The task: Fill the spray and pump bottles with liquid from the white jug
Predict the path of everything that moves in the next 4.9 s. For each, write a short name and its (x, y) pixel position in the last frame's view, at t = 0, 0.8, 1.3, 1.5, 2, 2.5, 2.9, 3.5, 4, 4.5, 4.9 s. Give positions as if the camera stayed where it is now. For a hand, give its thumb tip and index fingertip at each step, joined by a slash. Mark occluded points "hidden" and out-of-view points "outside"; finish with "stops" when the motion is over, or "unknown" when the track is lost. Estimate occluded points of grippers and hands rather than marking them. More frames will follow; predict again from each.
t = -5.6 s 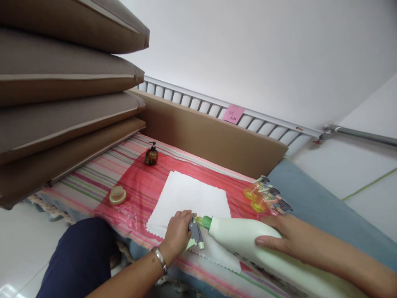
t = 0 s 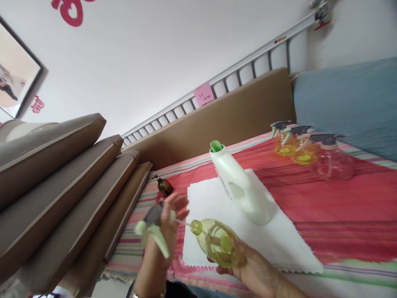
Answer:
grey and light green trigger spray head: (153, 220) (177, 221) (172, 218) (171, 218) (171, 218) (166, 221) stops
left hand: (167, 202)/(177, 195) (193, 208)/(201, 209) (191, 206)/(200, 211) (191, 206)/(197, 216) (191, 209)/(195, 222) (186, 207)/(192, 220) (187, 209)/(193, 214) (187, 210)/(194, 216) (189, 209)/(196, 216) (188, 210)/(195, 220) (188, 210)/(193, 220)
right hand: (231, 237)/(215, 226) (228, 237)/(217, 223) (229, 256)/(215, 225) (231, 242)/(211, 234) (228, 253)/(208, 241) (229, 242)/(212, 235) (224, 260)/(220, 224) (227, 251)/(214, 232) (229, 242)/(216, 230) (230, 259)/(214, 234) (233, 235)/(213, 239)

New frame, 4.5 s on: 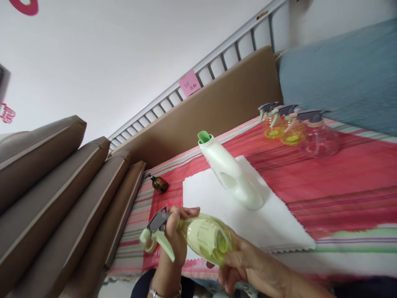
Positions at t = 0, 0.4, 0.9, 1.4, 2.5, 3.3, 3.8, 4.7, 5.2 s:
yellow-green clear spray bottle: (209, 238) (209, 238) (210, 241) (212, 244) (226, 252) (222, 231) (223, 231) (215, 226) (205, 223)
grey and light green trigger spray head: (157, 225) (157, 227) (159, 223) (163, 225) (205, 225) (207, 218) (209, 216) (205, 210) (202, 211)
left hand: (178, 209)/(186, 219) (178, 209)/(184, 219) (180, 206)/(188, 215) (185, 211)/(192, 218) (219, 219)/(220, 223) (232, 239)/(213, 216) (234, 242)/(215, 218) (228, 241)/(207, 212) (216, 226)/(201, 211)
right hand: (224, 255)/(208, 229) (226, 228)/(208, 234) (225, 230)/(207, 232) (224, 219)/(204, 244) (204, 231)/(203, 219) (205, 222)/(209, 221) (207, 217)/(213, 222) (203, 215)/(208, 217) (201, 214)/(205, 216)

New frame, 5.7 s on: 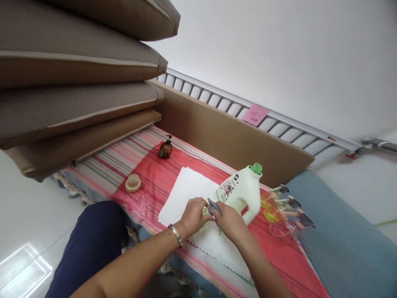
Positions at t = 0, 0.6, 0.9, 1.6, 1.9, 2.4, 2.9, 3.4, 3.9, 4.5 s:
left hand: (214, 215)/(210, 209) (212, 221)/(213, 212) (213, 219)/(212, 208) (210, 224)/(213, 211) (211, 222)/(213, 213) (210, 223)/(213, 211) (212, 222)/(214, 212) (213, 223)/(213, 211) (216, 223)/(211, 208) (211, 224)/(212, 213)

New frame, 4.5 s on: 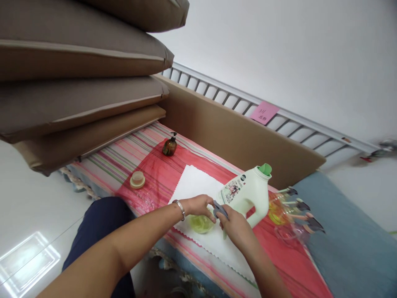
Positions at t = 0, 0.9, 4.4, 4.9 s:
yellow-green clear spray bottle: (202, 222) (222, 240) hidden (303, 254)
grey and light green trigger spray head: (220, 209) (255, 234) hidden (329, 247)
brown pump bottle: (170, 147) (170, 147) (170, 143) (203, 189)
left hand: (216, 224)/(217, 213) (184, 212)/(186, 204) unknown
right hand: (218, 211)/(217, 214) (255, 224)/(251, 227) (173, 138)/(175, 139) (205, 196)/(207, 190)

